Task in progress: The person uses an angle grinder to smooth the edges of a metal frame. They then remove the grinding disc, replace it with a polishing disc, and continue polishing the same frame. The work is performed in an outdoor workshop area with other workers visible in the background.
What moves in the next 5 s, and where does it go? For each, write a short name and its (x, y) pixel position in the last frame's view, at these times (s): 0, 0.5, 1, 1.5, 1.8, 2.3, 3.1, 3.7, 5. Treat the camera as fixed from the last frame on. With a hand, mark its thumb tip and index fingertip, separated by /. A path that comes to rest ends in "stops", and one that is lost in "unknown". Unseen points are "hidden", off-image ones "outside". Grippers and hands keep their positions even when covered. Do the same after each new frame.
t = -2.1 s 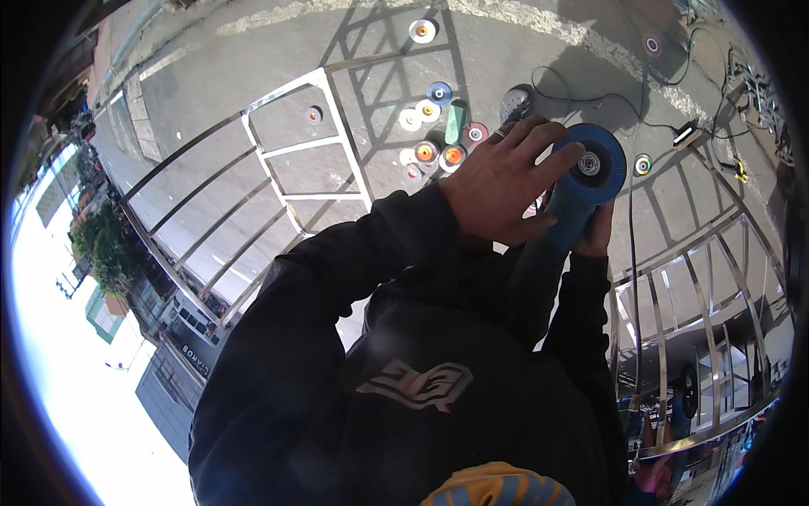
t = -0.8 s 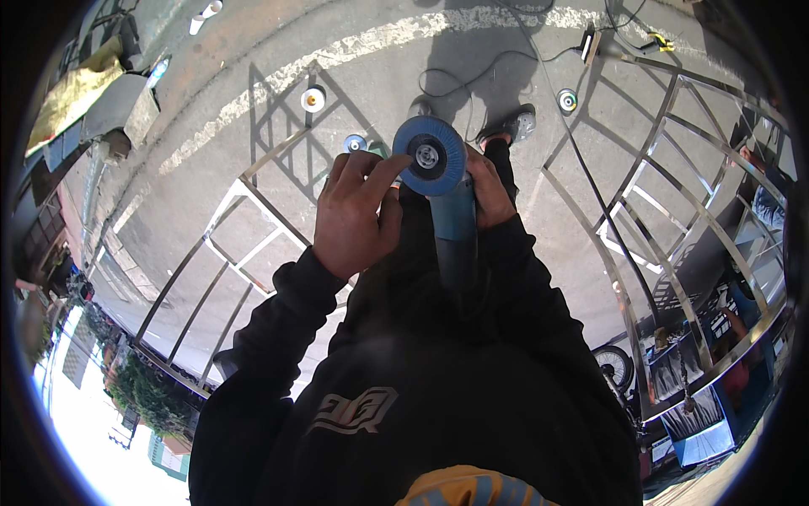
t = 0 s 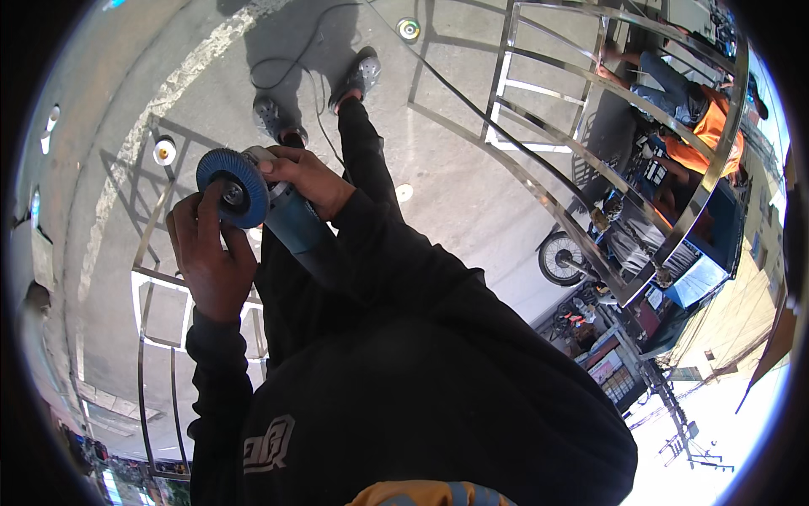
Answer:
teal angle grinder: (298, 228) (304, 226) (345, 223) (406, 212) (407, 215) (403, 223) (399, 264) (404, 211) (406, 253)
blue flap disc: (233, 188) (250, 190) (302, 178) (360, 182) (364, 184) (360, 196) (360, 279) (282, 224) (282, 224)
grey polishing disc with orange hub: (276, 199) (276, 199) (276, 199) (276, 199) (276, 199) (276, 199) (276, 199) (276, 199) (370, 232)
small metal lock nut: (233, 194) (246, 193) (295, 183) (357, 194) (355, 200) (347, 225) hidden hidden hidden
left hand: (219, 225)/(218, 193) (246, 217)/(233, 189) (294, 193)/(272, 189) (364, 197)/(343, 192) (360, 209)/(345, 202) (356, 233)/(338, 232) (355, 298)/(351, 294) (317, 207)/(320, 211) (367, 254)/(375, 246)
right hand: (260, 166)/(246, 161) (272, 165)/(249, 160) (314, 164)/(284, 159) (363, 164)/(337, 169) (369, 171)/(349, 182) (357, 181)/(343, 193) (363, 232)/(348, 234) (396, 179)/(381, 193) (383, 202)/(363, 214)

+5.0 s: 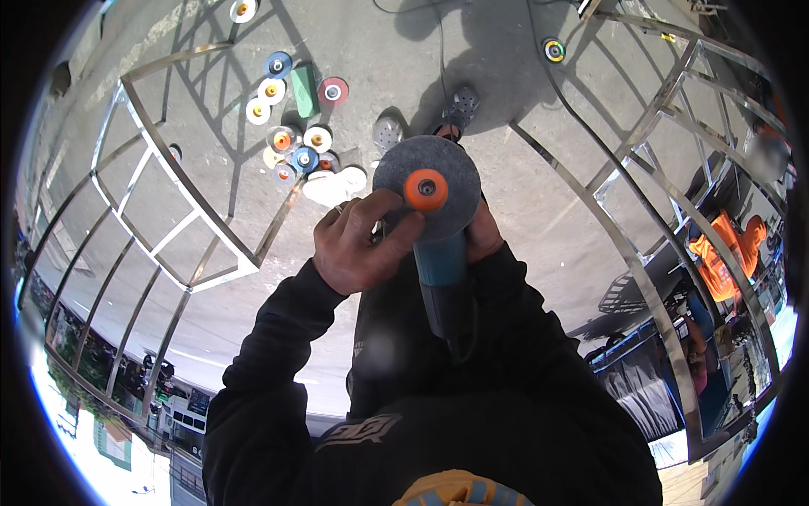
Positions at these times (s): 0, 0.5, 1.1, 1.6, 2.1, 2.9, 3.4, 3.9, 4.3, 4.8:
teal angle grinder: (442, 266) (441, 279) (434, 288) (437, 295) (437, 291) (433, 290) (426, 285) stops
grey polishing disc with orange hub: (426, 188) (427, 202) (425, 211) (431, 220) (425, 216) (414, 213) (410, 205) stops
small metal lock nut: hidden (333, 216) (406, 248) (455, 239) (446, 234) (431, 225) (424, 217) (423, 215) (427, 218) (422, 212)
left hand: (391, 229)/(415, 219) (334, 233)/(339, 201) (401, 260)/(432, 216) (447, 253)/(459, 224) (431, 255)/(447, 238) (396, 243)/(437, 225) (367, 238)/(415, 214) (390, 231)/(414, 207) (410, 232)/(427, 207) (382, 248)/(426, 225)
right hand: (456, 175)/(416, 177) (457, 180)/(408, 192) (452, 198)/(413, 196) (454, 204)/(419, 190) (451, 202)/(414, 188) (442, 197)/(403, 179) (432, 192)/(393, 178) (434, 185)/(394, 174) (433, 186)/(395, 169) (439, 188)/(400, 171)

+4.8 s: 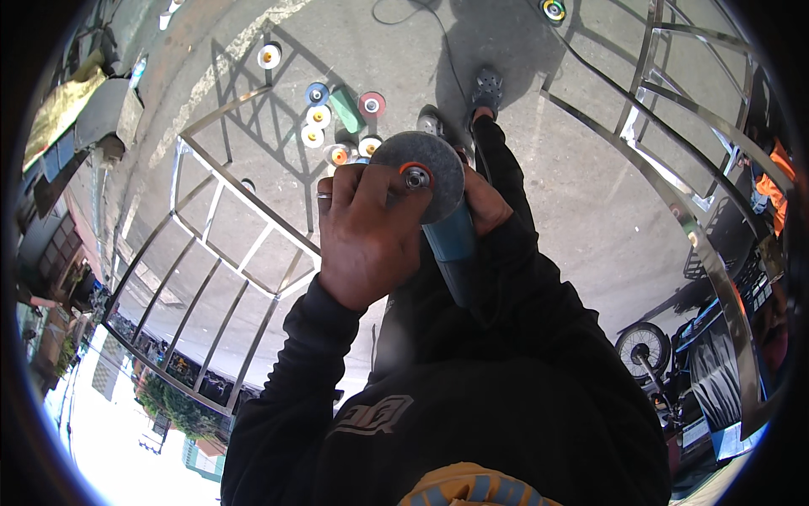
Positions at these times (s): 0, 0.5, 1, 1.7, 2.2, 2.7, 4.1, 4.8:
teal angle grinder: (453, 245) (456, 244) (462, 243) (461, 243) (465, 246) (465, 243) (400, 420) outside
grey polishing disc with orange hub: (416, 177) (422, 176) (430, 175) (432, 175) (436, 179) (433, 176) (312, 381) hidden
small metal lock nut: (416, 177) (422, 177) (430, 175) (432, 176) (434, 181) hidden (309, 386) hidden
left hand: (392, 212)/(420, 186) (384, 208)/(416, 179) (396, 208)/(431, 181) (392, 206)/(429, 179) (397, 214)/(430, 191) (447, 230)/(460, 152) (333, 413)/(445, 400) unknown
right hand: (441, 159)/(410, 154) (440, 159)/(407, 159) (454, 156)/(420, 162) (450, 158)/(416, 165) (452, 156)/(420, 162) (454, 170)/(427, 154) (381, 371)/(329, 282) (480, 491)/outside

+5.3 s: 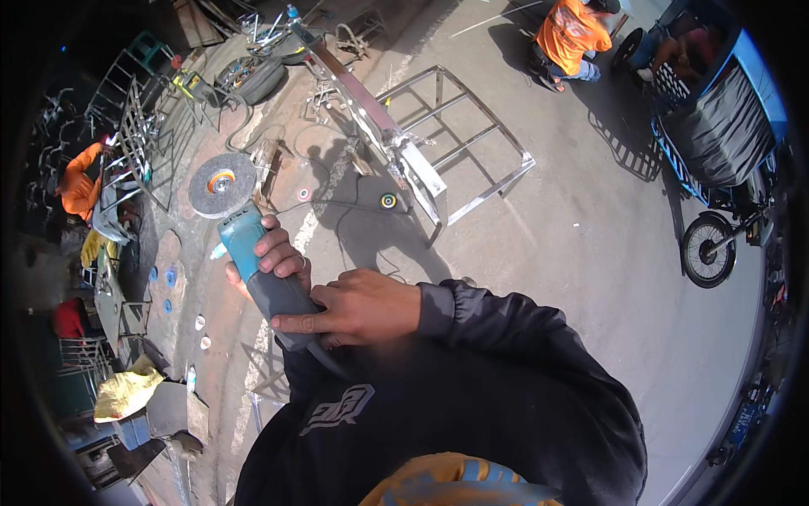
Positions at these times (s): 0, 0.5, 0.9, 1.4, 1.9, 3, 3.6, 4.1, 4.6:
teal angle grinder: (259, 263) (263, 232) (253, 321) (259, 382) (206, 346) (356, 188) (347, 191) (356, 193) (359, 199)
grey polishing disc with orange hub: (221, 183) (249, 174) (232, 287) (218, 354) (161, 301) (411, 158) (400, 158) (408, 159) (408, 164)
small metal lock nut: (221, 182) (249, 172) (226, 260) (217, 354) (161, 301) hidden hidden hidden hidden
long black knotted strap: (410, 206) (410, 206) (396, 187) (238, 251) hidden hidden hidden hidden hidden
left hand: (229, 271)/(263, 216) (237, 226)/(266, 203) (235, 320)/(247, 302) (242, 392)/(243, 360) (197, 361)/(198, 312) (359, 217)/(344, 166) (352, 221)/(336, 170) stops
right hand: (328, 342)/(278, 319) (411, 171)/(399, 130) (381, 128)/(378, 107) (148, 257)/(157, 228) (291, 113)/(304, 92) (417, 219)/(430, 204) (420, 216)/(433, 202) stops

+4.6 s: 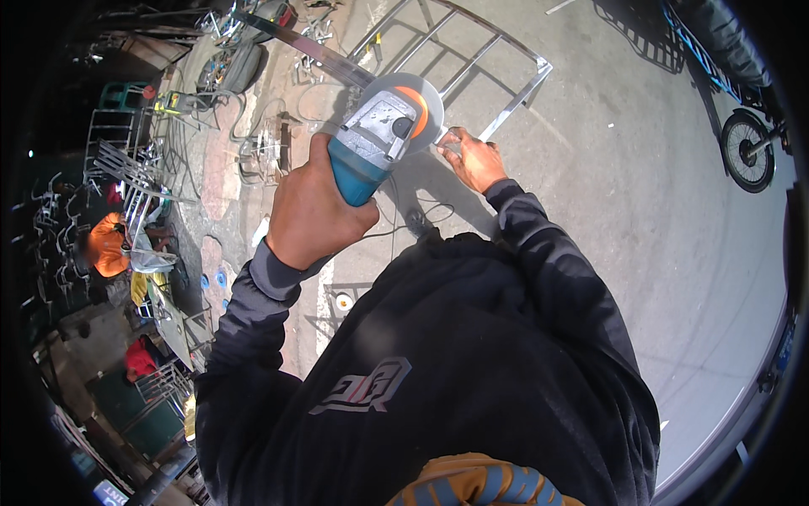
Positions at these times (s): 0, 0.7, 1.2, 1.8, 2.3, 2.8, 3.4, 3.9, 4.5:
teal angle grinder: (358, 167) (367, 164) (355, 155) (365, 164) (390, 176) (375, 162) (373, 154) (371, 152) (369, 164)
grey polishing disc with orange hub: (401, 113) (406, 116) (393, 106) (404, 111) (426, 125) (411, 113) (407, 107) (400, 105) (399, 114)
left hand: (361, 194)/(327, 141) (365, 200)/(334, 145) (357, 189)/(325, 141) (365, 196)/(331, 140) (391, 206)/(359, 158) (376, 194)/(343, 155) (376, 186)/(340, 149) (372, 187)/(336, 151) (369, 194)/(335, 155)
right hand: (441, 150)/(452, 133) (445, 149)/(458, 135) (443, 151)/(455, 133) (442, 150)/(460, 135) (376, 186)/(370, 188) (364, 176)/(354, 177) (363, 167)/(352, 170) (356, 171)/(349, 173) (352, 177)/(350, 178)

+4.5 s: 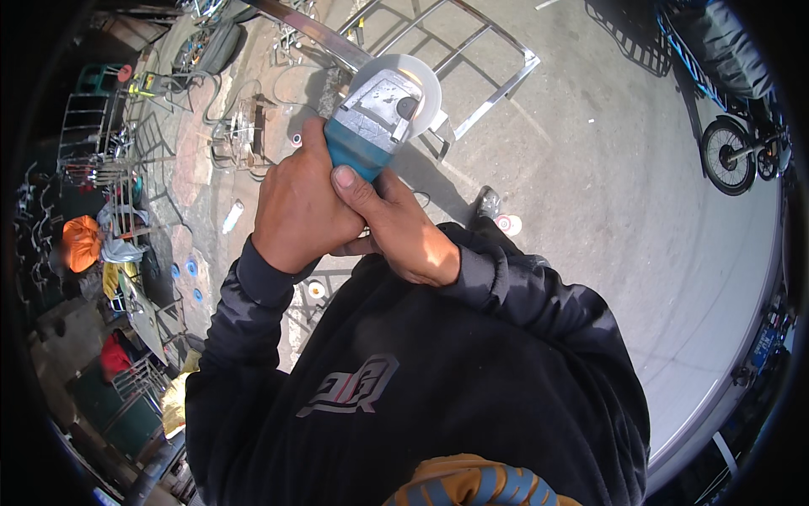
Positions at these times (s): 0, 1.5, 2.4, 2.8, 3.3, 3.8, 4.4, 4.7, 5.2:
teal angle grinder: (359, 148) (374, 136) (370, 130) (362, 122) (350, 108) (368, 133) (347, 107) (359, 129) (339, 105)
grey polishing disc with orange hub: (394, 97) (409, 93) (410, 83) (399, 75) (380, 62) (407, 86) (380, 62) (399, 84) (380, 68)
left hand: (358, 181)/(323, 138) (366, 172)/(336, 125) (369, 161)/(331, 121) (365, 153)/(326, 116) (360, 142)/(316, 107) (367, 164)/(331, 125) (358, 141)/(314, 107) (363, 159)/(323, 121) (350, 140)/(307, 106)
right hand: (344, 161)/(335, 163) (360, 148)/(343, 148) (363, 140)/(342, 143) (357, 132)/(336, 135) (346, 120)/(330, 128) (364, 146)/(346, 150) (347, 121)/(331, 131) (355, 140)/(341, 148) (335, 113)/(329, 132)

